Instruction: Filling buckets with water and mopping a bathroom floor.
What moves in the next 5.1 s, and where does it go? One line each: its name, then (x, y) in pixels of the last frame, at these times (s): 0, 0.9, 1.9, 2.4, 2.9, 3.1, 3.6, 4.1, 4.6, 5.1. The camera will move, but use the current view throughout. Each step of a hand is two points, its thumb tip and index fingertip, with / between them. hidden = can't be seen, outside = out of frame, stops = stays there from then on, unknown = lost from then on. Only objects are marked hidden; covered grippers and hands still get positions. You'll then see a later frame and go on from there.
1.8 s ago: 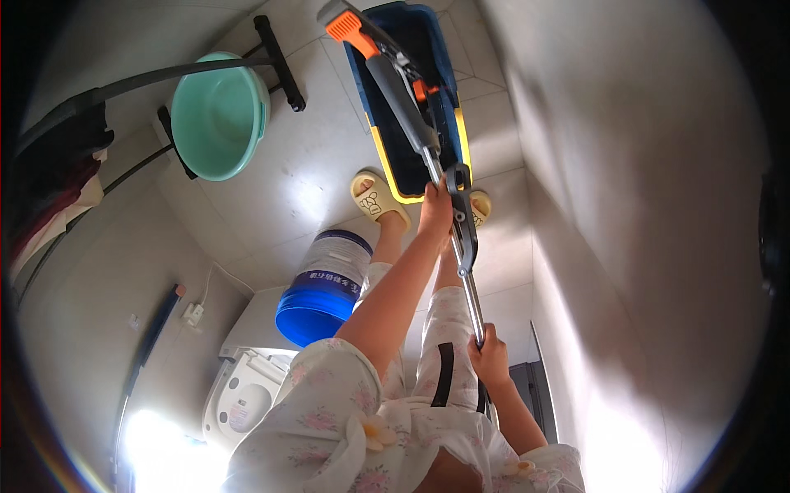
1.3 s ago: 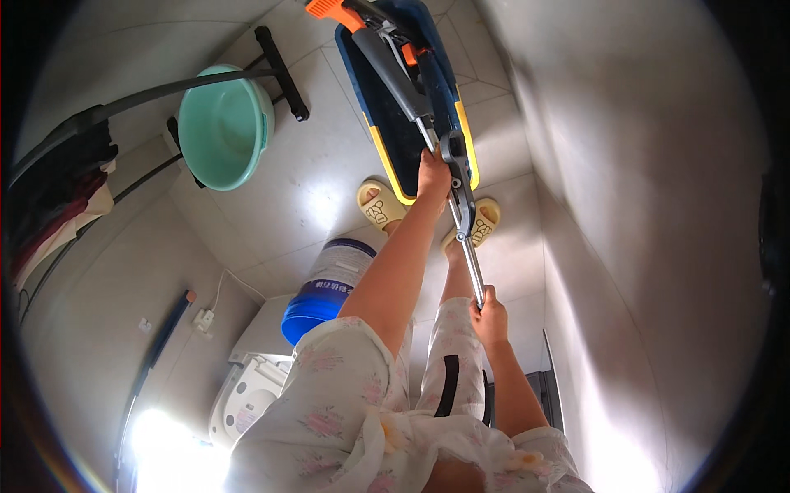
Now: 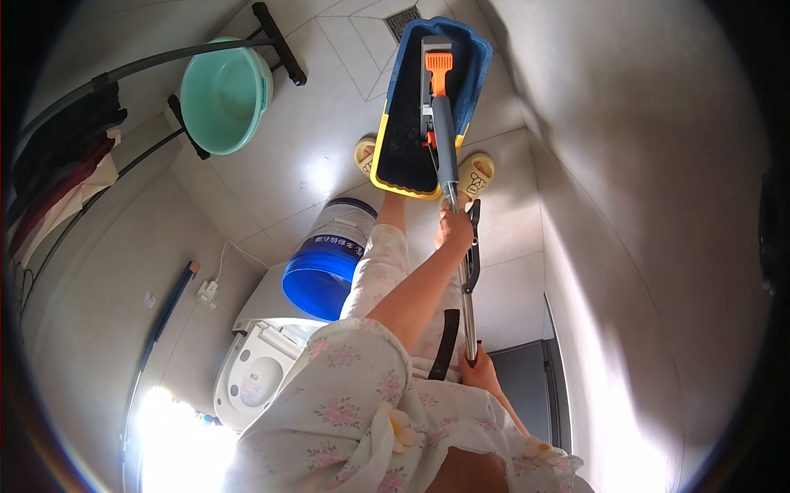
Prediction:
grey and orange sponge mop: (453, 197) (487, 152) (512, 104) outside outside (405, 8) (447, 58) (429, 34) (443, 70) (446, 79)
rectangular blue bucket with yellow handle: (422, 113) (422, 113) (412, 94) (356, 104) (347, 102) stops
left hand: (463, 209)/(449, 218) (502, 185)/(499, 168) (383, 126)/(374, 124) (349, 143)/(341, 147) (395, 120)/(388, 110) (435, 34)/(448, 42) (476, 85)/(471, 94) (455, 56)/(451, 73) (476, 104)/(471, 120) (473, 111)/(463, 122)
right hand: (464, 356)/(469, 354) (503, 333)/(509, 333) (542, 368)/(542, 367) (558, 229)/(564, 243) (456, 41)/(463, 22) (461, 105)/(460, 101) (508, 289)/(513, 293) (493, 263)/(496, 279) (497, 304)/(507, 314) (496, 305)/(503, 317)

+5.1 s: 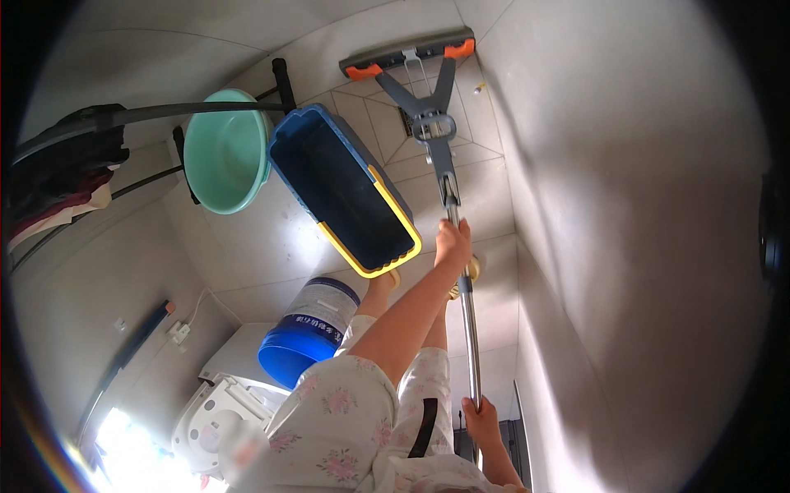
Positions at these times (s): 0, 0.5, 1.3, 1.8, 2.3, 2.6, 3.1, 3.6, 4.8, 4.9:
grey and orange sponge mop: (448, 185) (458, 259) (457, 216) (436, 180) (464, 209) (479, 253) (474, 279) (489, 308) (431, 365) (419, 378)
left hand: (469, 220)/(457, 229) (473, 305)/(465, 309) (448, 224)/(444, 223) (490, 145)/(494, 134) (473, 238)/(475, 233) (369, 314)/(371, 311) (378, 382)/(382, 377) (348, 429)/(355, 433) (313, 449)/(316, 444) (333, 444)/(336, 439)
right hand: (467, 402)/(472, 412) (457, 440)/(462, 451) (483, 336)/(486, 342) (474, 288)/(473, 294) (485, 314)/(481, 328) (500, 354)/(496, 370) (494, 361)/(490, 375) (519, 377)/(528, 379) (521, 438)/(531, 438) (503, 451)/(512, 451)

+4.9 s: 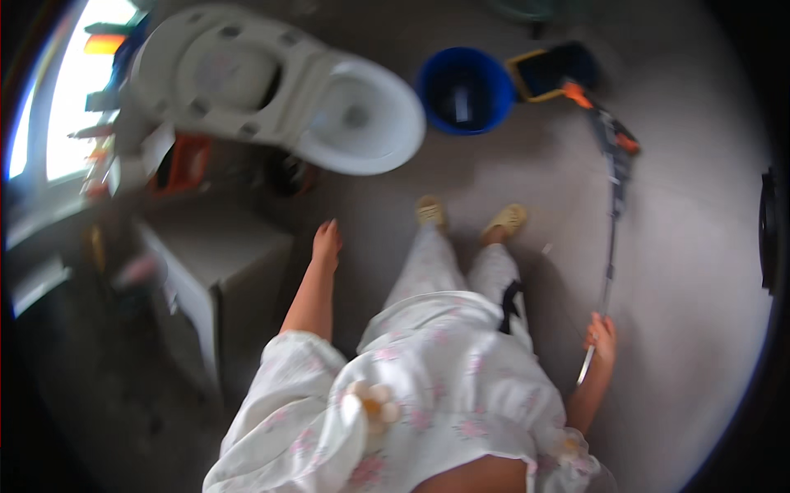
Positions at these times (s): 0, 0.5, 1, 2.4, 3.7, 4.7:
grey and orange sponge mop: (617, 197) (627, 203) (627, 211) (633, 162) (618, 192) (633, 178)
left hand: (333, 223)/(332, 223) (559, 195)/(553, 186) (556, 233)/(551, 234) (527, 159)/(521, 163) (614, 146)/(595, 141) (644, 179)/(628, 167)
right hand: (596, 316)/(597, 323) (590, 327)/(586, 333) (597, 320)/(599, 323) (653, 190)/(647, 192) (622, 333)/(610, 319) (638, 319)/(632, 302)

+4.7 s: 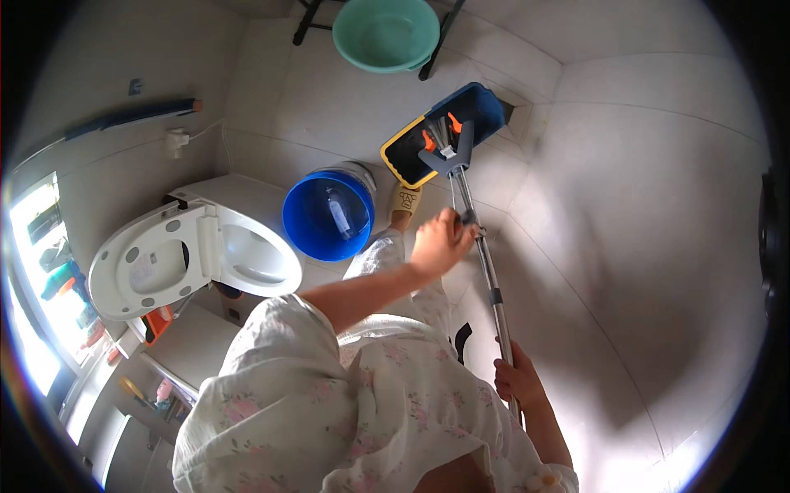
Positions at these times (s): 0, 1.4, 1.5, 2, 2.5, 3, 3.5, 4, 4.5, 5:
grey and orange sponge mop: (474, 228) (552, 227) stops
rectangular blue bucket with yellow handle: (442, 136) (438, 137) (440, 138) (452, 140) (470, 165) (420, 240) (311, 343) (266, 349) (249, 365) (244, 378)
left hand: (477, 236)/(458, 228) (393, 169)/(386, 172) (390, 167)/(388, 169) (427, 178)/(422, 173) (453, 230)/(451, 229) (392, 276)/(389, 271) (310, 359)/(307, 357) (243, 347)/(246, 347) (225, 342)/(224, 345) (223, 332)/(220, 335)
right hand: (496, 363)/(497, 343) (581, 269)/(590, 236) (548, 249)/(556, 217) (473, 176)/(476, 186) (489, 204)/(493, 200) (475, 273)/(475, 268) (356, 340)/(361, 333) (292, 328)/(301, 323) (281, 338)/(285, 339) (274, 348)/(276, 351)

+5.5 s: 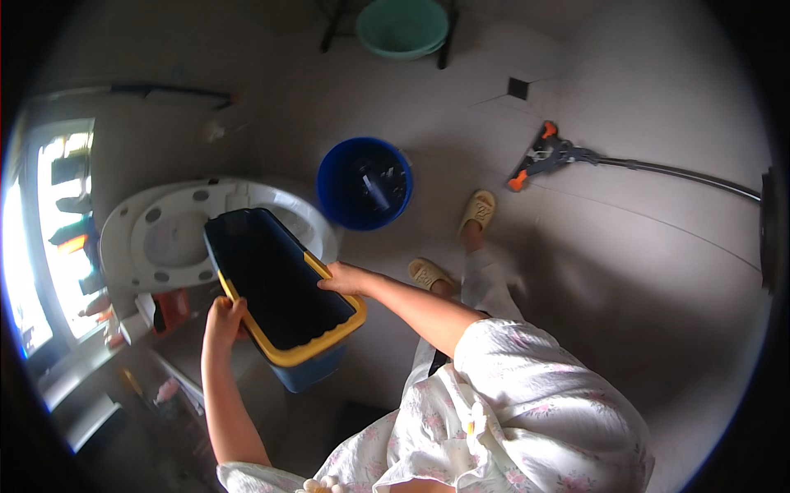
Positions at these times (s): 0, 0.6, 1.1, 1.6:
rectangular blue bucket with yellow handle: (281, 293) (480, 99) (516, 79) (543, 86)
left hand: (242, 299)/(240, 307) (446, 202)/(439, 199) (489, 122)/(485, 120) (497, 125)/(487, 115)
right hand: (319, 284)/(325, 281) (509, 143)/(514, 138) (587, 225)/(592, 230) (650, 195)/(653, 200)

